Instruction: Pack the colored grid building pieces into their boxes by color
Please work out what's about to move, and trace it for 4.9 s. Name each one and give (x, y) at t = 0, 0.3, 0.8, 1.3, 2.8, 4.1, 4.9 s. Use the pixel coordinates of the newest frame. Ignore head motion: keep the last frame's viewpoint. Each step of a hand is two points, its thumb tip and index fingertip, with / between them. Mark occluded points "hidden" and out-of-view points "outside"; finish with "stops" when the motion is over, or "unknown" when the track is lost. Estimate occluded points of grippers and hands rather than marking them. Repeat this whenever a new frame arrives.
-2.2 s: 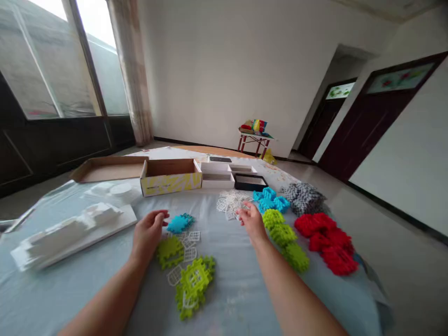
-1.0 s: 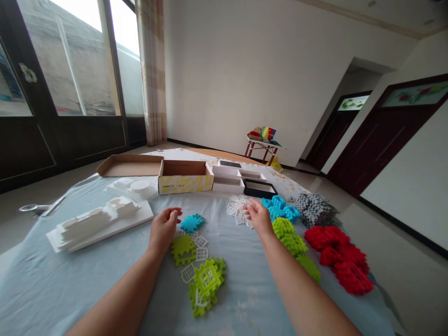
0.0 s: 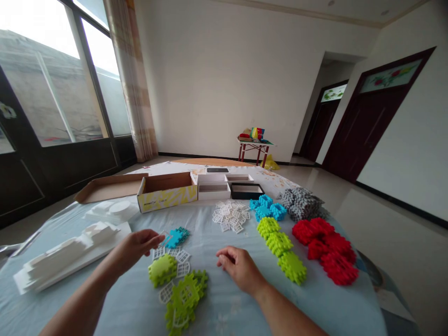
white lattice window piece: (173, 252) (173, 252) (173, 252) (173, 252) (173, 252) (179, 251) (198, 231)
left hand: (165, 237)/(157, 248) (216, 224)/(208, 230) (188, 215)/(185, 216) (164, 251)/(161, 249) (176, 237)/(166, 247) (180, 247)/(177, 253) (205, 233)/(196, 239)

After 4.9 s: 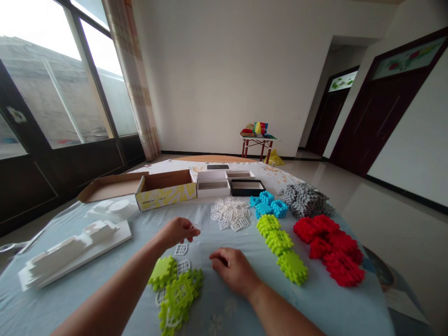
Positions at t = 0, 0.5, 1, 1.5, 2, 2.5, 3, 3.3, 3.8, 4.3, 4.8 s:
white lattice window piece: (181, 249) (181, 249) (180, 247) (178, 238) (215, 209) hidden hidden hidden hidden hidden hidden
solid green tile: (163, 271) (163, 271) (163, 271) (163, 271) (163, 271) (163, 271) (165, 263) (185, 247) (207, 252) (210, 252) (280, 236)
left hand: (201, 232)/(192, 238) (203, 218)/(199, 217) (181, 252)/(182, 245) (183, 238)/(174, 249) (218, 204)/(214, 198) (174, 260)/(176, 248) (169, 271)/(172, 255) (188, 257)/(190, 238) (187, 227)/(185, 219) (182, 235)/(182, 231) (180, 232)/(180, 231)
right hand: (214, 262)/(209, 260) (216, 261)/(209, 260) (215, 262)/(209, 261) (215, 262)/(209, 261) (217, 262)/(210, 262) (215, 261)/(209, 261) (215, 261)/(209, 261) (215, 259)/(210, 258) (222, 252)/(217, 242) (204, 266)/(204, 241) (277, 239)/(279, 222)

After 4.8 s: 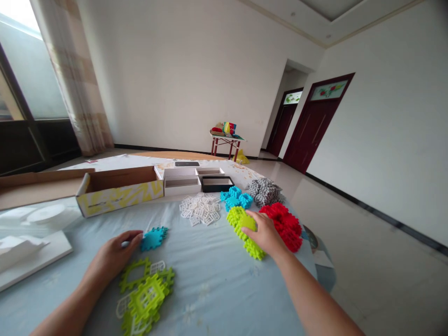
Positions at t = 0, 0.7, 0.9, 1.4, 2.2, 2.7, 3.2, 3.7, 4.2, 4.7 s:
green frame tile: (150, 295) (150, 295) (150, 295) (150, 295) (194, 250) (218, 242) (256, 244) (251, 248) hidden hidden
white lattice window piece: hidden hidden hidden hidden (160, 290) (160, 290) (160, 290) (160, 290) (161, 292) (190, 218)
right hand: (245, 227)/(246, 212) (252, 226)/(253, 214) (252, 224)/(252, 213) (169, 304)/(163, 271) (197, 249)/(198, 235) (217, 251)/(218, 233) (257, 243)/(260, 228) (166, 312)/(162, 282) (159, 304)/(160, 290) (193, 217)/(189, 216)

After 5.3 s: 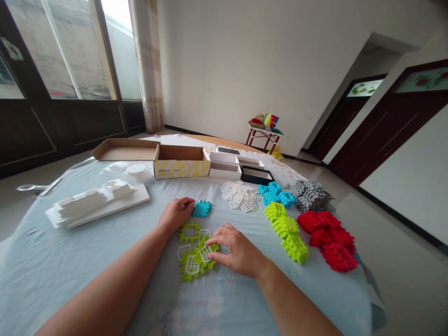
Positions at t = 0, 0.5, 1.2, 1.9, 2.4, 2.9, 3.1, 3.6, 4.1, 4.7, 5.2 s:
white lattice window piece: (206, 253) (209, 255) (236, 207) hidden hidden hidden hidden hidden hidden hidden hidden
solid green tile: (206, 256) (206, 256) (206, 256) (225, 229) (237, 232) (282, 204) (281, 207) (281, 210) hidden hidden hidden
green frame tile: hidden hidden hidden (209, 245) (209, 245) (209, 245) (209, 245) (209, 245) (223, 236) (292, 219) (290, 224)
right hand: (209, 258)/(205, 246) (207, 268)/(206, 251) (234, 213)/(233, 204) (227, 232)/(225, 224) (232, 246)/(231, 223) (277, 203)/(285, 195) (277, 203)/(284, 196) (214, 248)/(214, 230) (222, 252)/(222, 229) (293, 222)/(298, 214) (231, 235)/(228, 222)

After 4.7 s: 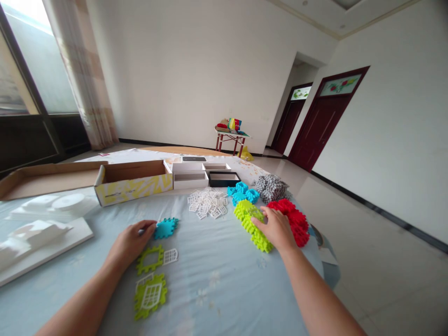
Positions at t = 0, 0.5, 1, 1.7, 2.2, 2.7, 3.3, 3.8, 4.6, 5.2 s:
solid green tile: (151, 296) (151, 296) (151, 290) (187, 257) (252, 223) (262, 236) (261, 240) hidden hidden hidden
white lattice window piece: (151, 296) (151, 296) (157, 287) (177, 267) (187, 257) (187, 257) (189, 259) (215, 202) hidden hidden
green frame tile: (150, 259) (150, 259) (150, 259) (150, 259) (150, 259) (150, 259) (150, 259) (150, 259) (155, 253) (191, 241)
left hand: (156, 227)/(157, 227) (156, 228)/(158, 228) (152, 225)/(154, 225) (153, 225)/(155, 225) (154, 225)/(154, 225) (154, 225)/(154, 226) (153, 225)/(155, 226) (152, 226)/(156, 226) (146, 222)/(149, 222) (149, 222)/(150, 222)
right hand: (256, 218)/(261, 209) (195, 251)/(192, 238) (163, 292)/(156, 291) (184, 275)/(185, 247) (251, 229)/(253, 212) (264, 232)/(267, 217) (185, 268)/(178, 258) (215, 200)/(214, 194) (159, 263)/(159, 261) (186, 250)/(194, 236)

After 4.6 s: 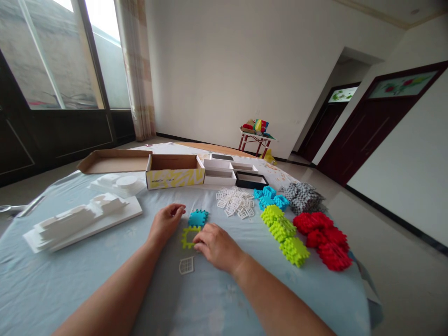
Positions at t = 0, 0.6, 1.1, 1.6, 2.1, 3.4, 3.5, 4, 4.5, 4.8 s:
green frame tile: (191, 237) (221, 233) (279, 241) (311, 238) (310, 247) (296, 245) (296, 244) (300, 247) stops
right hand: (195, 247)/(195, 245) (217, 241)/(223, 229) (283, 248)/(281, 231) (319, 244)/(319, 237) (311, 249)/(309, 245) (294, 249)/(304, 232) (294, 248)/(301, 233) (301, 251)/(306, 235) (297, 250)/(300, 234) (297, 244)/(304, 226)

